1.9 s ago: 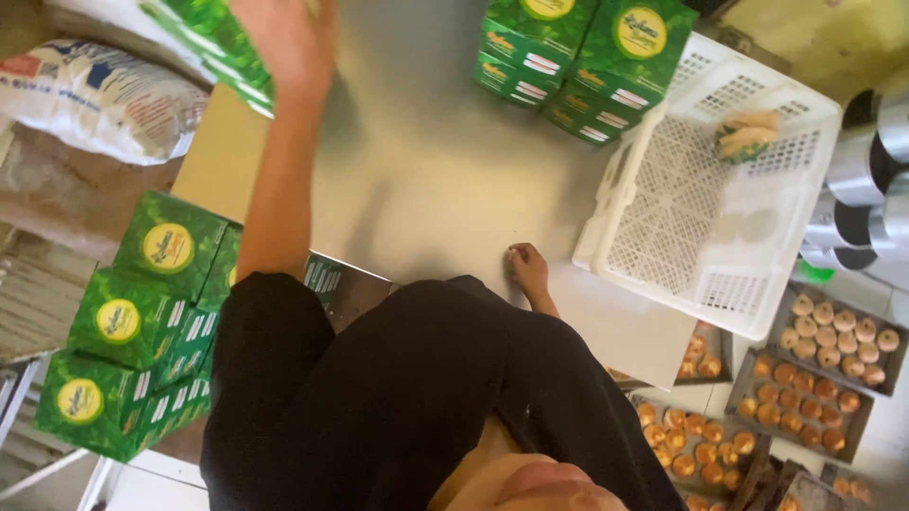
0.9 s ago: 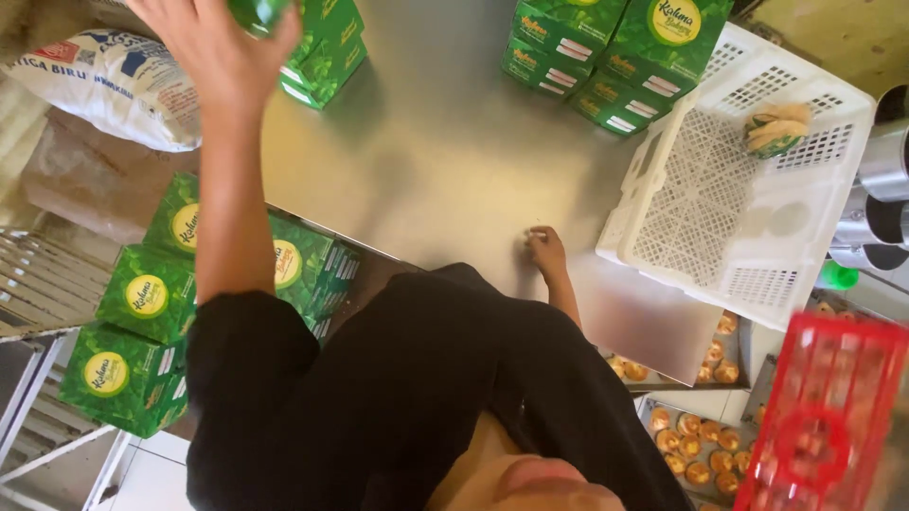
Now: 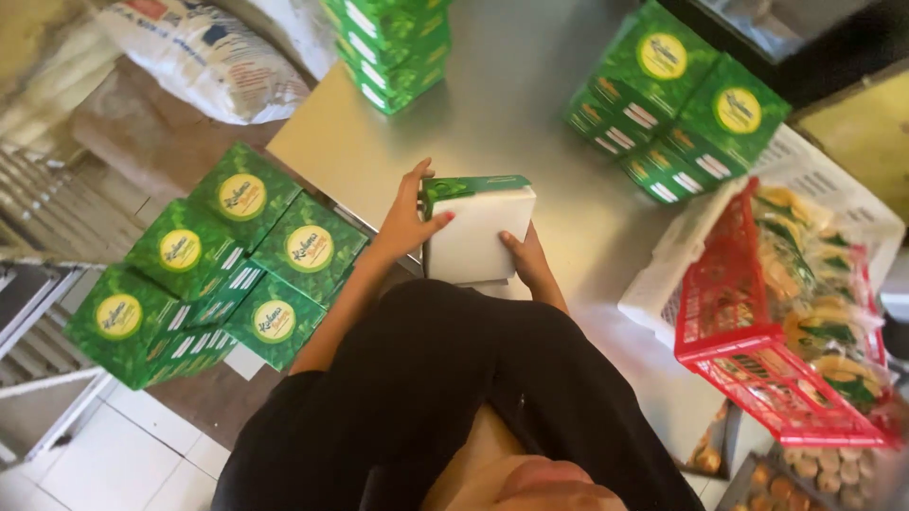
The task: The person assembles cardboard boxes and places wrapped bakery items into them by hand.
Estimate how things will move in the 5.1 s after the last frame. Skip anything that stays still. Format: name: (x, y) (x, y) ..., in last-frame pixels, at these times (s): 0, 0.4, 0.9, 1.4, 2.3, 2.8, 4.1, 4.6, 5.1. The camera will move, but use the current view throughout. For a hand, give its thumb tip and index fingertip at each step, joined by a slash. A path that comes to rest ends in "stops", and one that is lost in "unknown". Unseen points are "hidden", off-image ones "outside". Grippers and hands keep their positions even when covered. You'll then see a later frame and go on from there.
green cardboard bakery box: (477, 227) (433, 195) (371, 223) (302, 233) (395, 258) (399, 253) (476, 216) (498, 226) (525, 218)
red plastic basket: (788, 312) (788, 312) (788, 312) (788, 312) (788, 312) (788, 312) (788, 312) (788, 312) (743, 266)
white plastic crate: (753, 270) (753, 270) (753, 270) (753, 270) (753, 270) (753, 270) (753, 270) (753, 270) (720, 271)
left hand: (451, 215)/(428, 162) (385, 242)/(358, 205) (309, 269)/(295, 249) (207, 264)/(191, 243) (351, 283)/(354, 255) (344, 244)/(365, 243) (434, 227)/(436, 213) (458, 227)/(460, 215) (503, 216)/(496, 198)
right hand: (500, 233)/(507, 210) (469, 205)/(458, 197) (425, 218)/(401, 220) (436, 217)/(415, 215) (422, 249)/(423, 244) (422, 242)/(425, 239) (508, 250)/(522, 235) (628, 278)/(631, 263) (743, 313)/(757, 309)

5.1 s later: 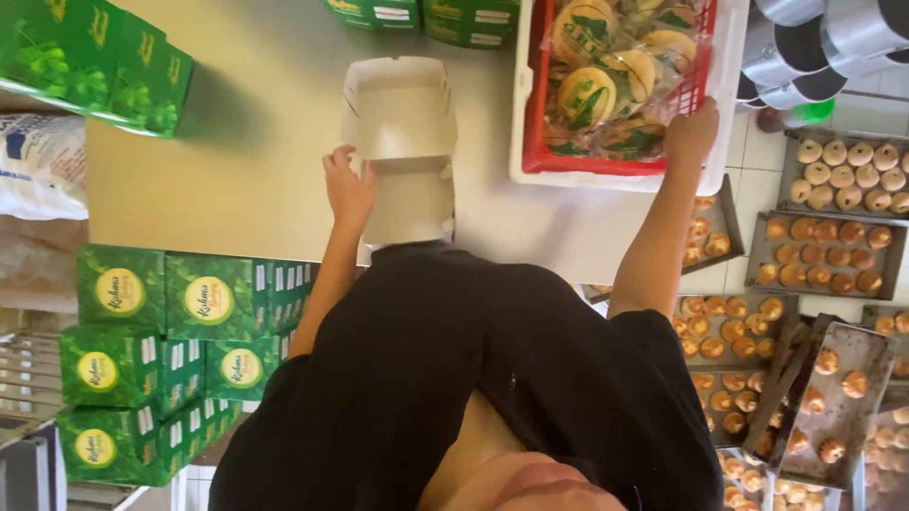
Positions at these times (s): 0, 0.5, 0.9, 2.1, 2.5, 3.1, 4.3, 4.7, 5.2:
green cardboard bakery box: (402, 150) (431, 115) (431, 115) (431, 115) (431, 115) (431, 115) (431, 115) (435, 109) (421, 104)
red plastic basket: (621, 78) (682, 35) (725, 16) (715, 61) (798, 52) (688, 71) (642, 41) stops
white plastic crate: (625, 88) (629, 68) (651, 61) (644, 54) stops
plastic-wrapped bun: (629, 78) (629, 78) (629, 78) hidden hidden hidden (673, 40) (573, 55) (426, 167)
left hand: (373, 163)/(353, 149) (521, 120)/(510, 92) (535, 116)/(528, 72) unknown
right hand: (689, 114)/(702, 101) (691, 100)/(697, 89) (694, 107)/(704, 91) (783, 71)/(786, 56) (816, 62)/(820, 55) (755, 92)/(761, 73) (690, 50)/(706, 34) (627, 44)/(628, 38) (441, 142)/(452, 122)

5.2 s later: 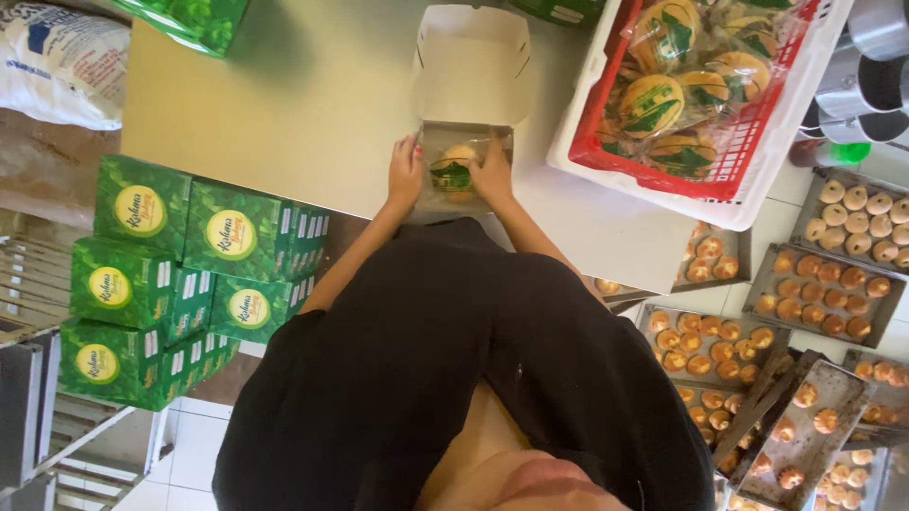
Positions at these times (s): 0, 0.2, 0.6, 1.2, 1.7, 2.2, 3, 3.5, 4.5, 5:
green cardboard bakery box: (469, 114) (459, 115) (441, 116) (445, 178) (439, 183) (434, 182) (449, 177) (449, 175) (478, 112) (516, 58)
left hand: (418, 146)/(415, 131) (412, 147)/(409, 129) (404, 121)/(396, 109) (396, 150)/(409, 122) (419, 167)/(395, 138) (420, 164)/(393, 136) (429, 170)/(408, 131) (430, 167)/(405, 131) (451, 158)/(458, 116) (483, 104)/(491, 61)
right hand: (478, 150)/(493, 132) (499, 120)/(524, 89) (509, 118)/(517, 106) (516, 172)/(515, 156) (502, 175)/(507, 162) (480, 187)/(496, 163) (504, 180)/(512, 165) (506, 181)/(512, 173) (533, 168)/(522, 170) (515, 178)/(505, 178)

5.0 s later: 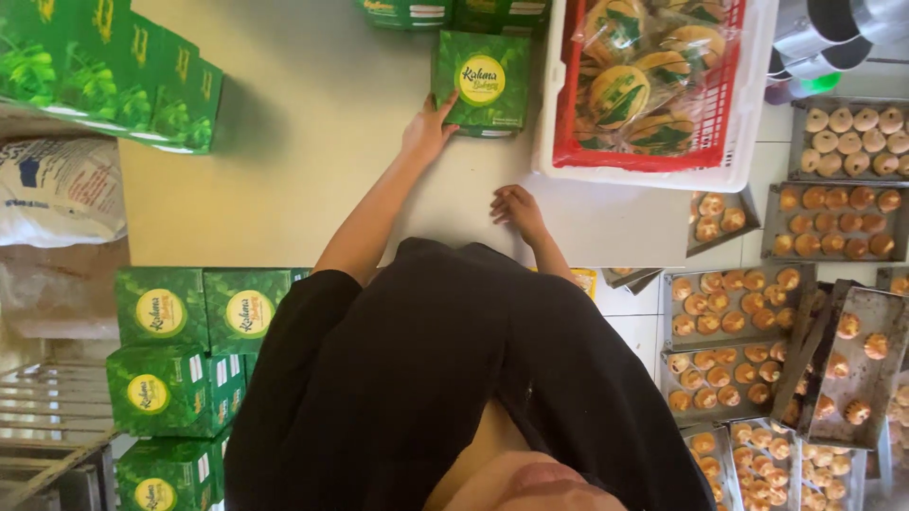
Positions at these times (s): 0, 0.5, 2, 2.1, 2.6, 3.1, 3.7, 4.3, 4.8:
green cardboard bakery box: (481, 82) (489, 68) (458, 75) stops
green cardboard bakery box: hidden hidden (10, 72) (10, 72) (5, 61) (190, 55) (396, 158) (396, 160) (369, 166)
left hand: (458, 129)/(456, 87) (461, 116)/(451, 68) outside outside outside (161, 134)/(164, 106) (372, 191)/(367, 182) (356, 188)/(324, 171) (361, 183)/(337, 155)
right hand: (505, 191)/(496, 193) (504, 200)/(494, 201) (519, 192)/(503, 192) (519, 192)/(502, 192) (519, 191)/(504, 190) (473, 179)/(468, 177) (438, 172)/(442, 168) (448, 171)/(452, 169) (439, 177)/(438, 163)

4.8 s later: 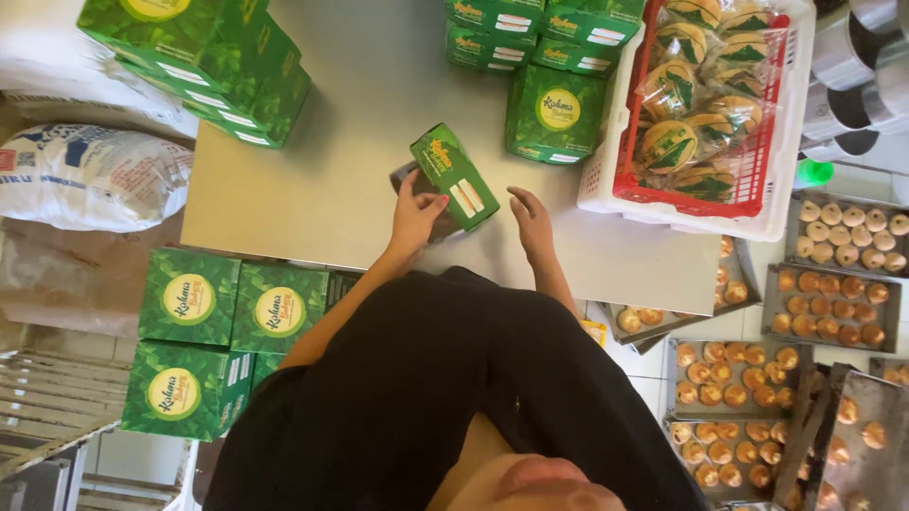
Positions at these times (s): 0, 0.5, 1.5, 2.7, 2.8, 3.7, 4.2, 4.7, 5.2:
green cardboard bakery box: (446, 185) (459, 193) (499, 213) (499, 210) stops
plastic-wrapped bun: (669, 146) (669, 146) (669, 146) (660, 138) (660, 136) (636, 133) (504, 238) (478, 230) (484, 232)
left hand: (444, 197)/(422, 170) (466, 199)/(451, 174) (467, 215)/(462, 158) (468, 209)/(460, 153) (469, 209)/(461, 153) (476, 206)/(470, 150) stops
right hand: (513, 202)/(510, 190) (492, 223)/(507, 172) (571, 189)/(561, 153) (692, 135)/(705, 129) (683, 134)/(683, 132) (661, 142)/(646, 118) (498, 235)/(489, 218) (468, 223)/(461, 195) (472, 221)/(471, 191)

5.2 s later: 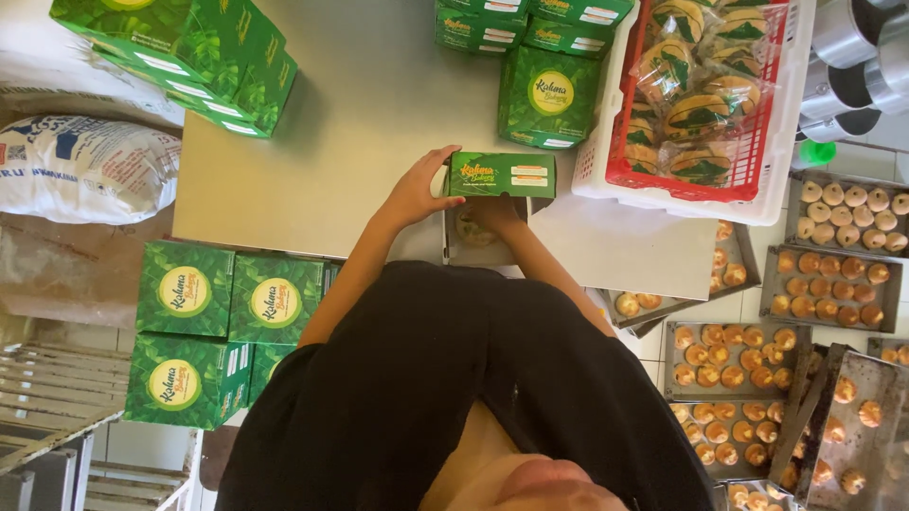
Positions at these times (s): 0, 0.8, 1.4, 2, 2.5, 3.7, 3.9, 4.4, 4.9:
green cardboard bakery box: (494, 202) (491, 215) (489, 217) (489, 216) (490, 213) (492, 217) (490, 218) (490, 212) (502, 133)
left hand: (465, 203)/(458, 145) (447, 235)/(459, 185) (444, 249)/(459, 190) (440, 249)/(459, 191) (441, 245)/(456, 182) (461, 207)/(445, 193) (460, 217)/(443, 193) (463, 221)/(443, 203) (470, 146)/(455, 128)
right hand: (464, 216)/(463, 185) (534, 258)/(538, 261) (533, 232)/(532, 225) (535, 230)/(536, 224) (537, 224)/(538, 215) (538, 212)/(536, 215) (531, 219)/(534, 215) (524, 222)/(527, 215) (545, 216)/(530, 220)

